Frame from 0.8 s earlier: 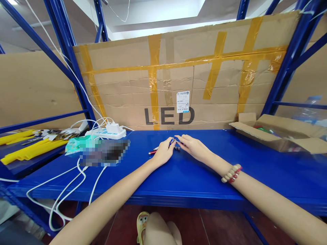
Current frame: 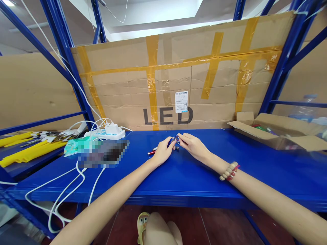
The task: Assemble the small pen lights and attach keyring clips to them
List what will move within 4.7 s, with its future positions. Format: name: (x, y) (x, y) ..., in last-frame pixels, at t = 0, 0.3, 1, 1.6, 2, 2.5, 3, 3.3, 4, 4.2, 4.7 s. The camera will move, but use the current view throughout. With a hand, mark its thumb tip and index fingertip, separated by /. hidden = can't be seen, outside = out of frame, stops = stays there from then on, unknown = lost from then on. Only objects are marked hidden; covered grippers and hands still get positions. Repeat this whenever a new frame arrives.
blue pen light: (171, 142) (173, 144) (171, 142) (174, 142) (177, 147) (177, 147) (175, 145) (173, 143) stops
blue keyring clip: (178, 139) (178, 139) (179, 141) (180, 142) (182, 145) stops
left hand: (176, 140)/(175, 146) (180, 144)/(178, 148) (178, 140)/(175, 147) (177, 142)/(179, 146) (179, 149)/(183, 149) (179, 149)/(182, 148) (179, 146)/(182, 145) (177, 143)/(179, 145) stops
right hand: (179, 140)/(176, 138) (179, 139)/(174, 138) (179, 140)/(176, 137) (180, 140)/(179, 140) (181, 148)/(183, 148) (180, 148)/(182, 149) (180, 144)/(181, 145) (181, 144)/(182, 143) (182, 150)/(183, 150) (183, 151)/(184, 150) (184, 154)/(185, 153)

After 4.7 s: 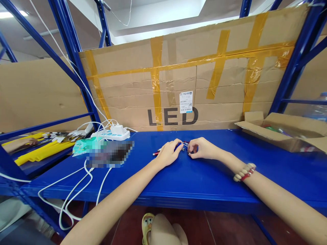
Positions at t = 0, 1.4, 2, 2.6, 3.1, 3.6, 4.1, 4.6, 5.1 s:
blue keyring clip: (187, 148) (185, 149) (186, 147) (186, 145) (188, 141) (188, 145) (187, 147) (187, 145) (186, 143)
right hand: (190, 155)/(190, 154) (186, 154)/(186, 152) (187, 153)/(190, 152) (185, 147)/(190, 148) (187, 138)/(186, 140) (186, 147)/(188, 147) (185, 149)/(188, 150) (184, 148)/(186, 149) (185, 145)/(184, 143)

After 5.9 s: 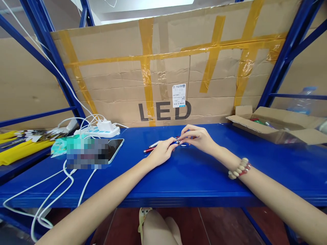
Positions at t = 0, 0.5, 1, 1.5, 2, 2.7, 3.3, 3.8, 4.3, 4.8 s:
blue pen light: (175, 142) (176, 142) (177, 144) (175, 142) (172, 139) (174, 141) (166, 138) stops
left hand: (177, 144)/(179, 147) (178, 145)/(183, 142) (177, 146)/(181, 145) (176, 144)/(182, 139) (174, 140)/(178, 139) (175, 142)/(180, 140) (170, 136)/(170, 139) (174, 138)/(169, 142) stops
right hand: (180, 140)/(179, 141) (180, 143)/(182, 143) (179, 145)/(182, 144) (176, 142)/(180, 146) (178, 139)/(178, 135) (179, 140)/(178, 138) (185, 146)/(186, 145) (181, 146)/(180, 145) (175, 145)/(171, 141) (175, 146)/(174, 147)

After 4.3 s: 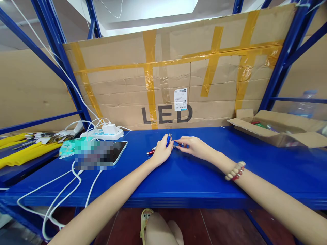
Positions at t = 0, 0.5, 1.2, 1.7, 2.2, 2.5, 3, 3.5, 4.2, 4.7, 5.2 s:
blue pen light: (168, 140) (169, 142) (169, 141) (173, 143) (171, 141) (168, 139) (166, 142) (159, 141) (148, 146) stops
silver pen light: (154, 148) (154, 148) (154, 148) (154, 148) (154, 148) (154, 148) (154, 148) (154, 148) (154, 148) (159, 142) (156, 137)
left hand: (174, 141)/(171, 144) (174, 141)/(172, 145) (177, 140)/(171, 144) (178, 142)/(177, 148) (175, 139)/(173, 146) (173, 139)/(173, 137) (169, 140)/(171, 141) (157, 137)/(158, 138) (159, 140)/(157, 140) (162, 140)/(159, 142) (158, 133)/(159, 135)
right hand: (177, 147)/(173, 144) (177, 149)/(176, 149) (178, 141)/(179, 145) (178, 140)/(175, 139) (177, 140)/(174, 140) (178, 139)/(173, 136) (179, 142)/(175, 140) (180, 144)/(176, 143) (180, 145)/(175, 144) (175, 154)/(167, 150) (175, 153)/(170, 149)

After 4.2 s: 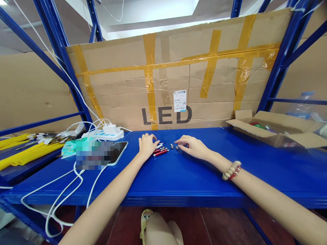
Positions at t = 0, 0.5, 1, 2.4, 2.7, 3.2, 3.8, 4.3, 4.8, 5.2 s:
silver pen light: (159, 145) (159, 143) (157, 137) (162, 137) (163, 138) (164, 139) (166, 141) (169, 141) stops
small metal end cap: (177, 148) (177, 148) (177, 148) (177, 148) (177, 148) (177, 148) (176, 149) (177, 137) (174, 140) (173, 142)
left hand: (159, 140)/(156, 141) (161, 140)/(159, 143) (158, 134)/(158, 136) (167, 136)/(167, 138) (169, 138)/(169, 138) (169, 138)/(169, 138) (173, 142)/(173, 141) (174, 142)/(175, 143) (175, 143)/(176, 144) (176, 145)/(175, 145)
right hand: (179, 146)/(174, 144) (174, 155)/(167, 150) (174, 153)/(170, 150) (178, 150)/(174, 147) (178, 149)/(175, 148) (179, 147)/(175, 145) (177, 151)/(176, 151) (179, 138)/(177, 138) (176, 140)/(175, 142) (175, 144)/(175, 144)

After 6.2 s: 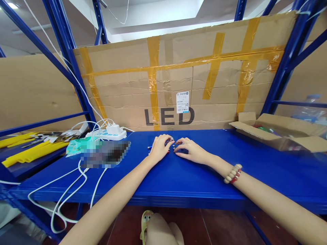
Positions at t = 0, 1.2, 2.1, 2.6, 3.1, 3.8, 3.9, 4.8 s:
small metal end cap: (174, 150) (176, 142) (175, 149) (177, 150) (176, 141) hidden hidden hidden
right hand: (176, 154)/(173, 153) (178, 143)/(176, 144) (177, 149)/(174, 147) (178, 151)/(178, 151) (178, 142)/(177, 142) (176, 152)/(171, 149) (176, 152)/(171, 150) (178, 152)/(174, 151)

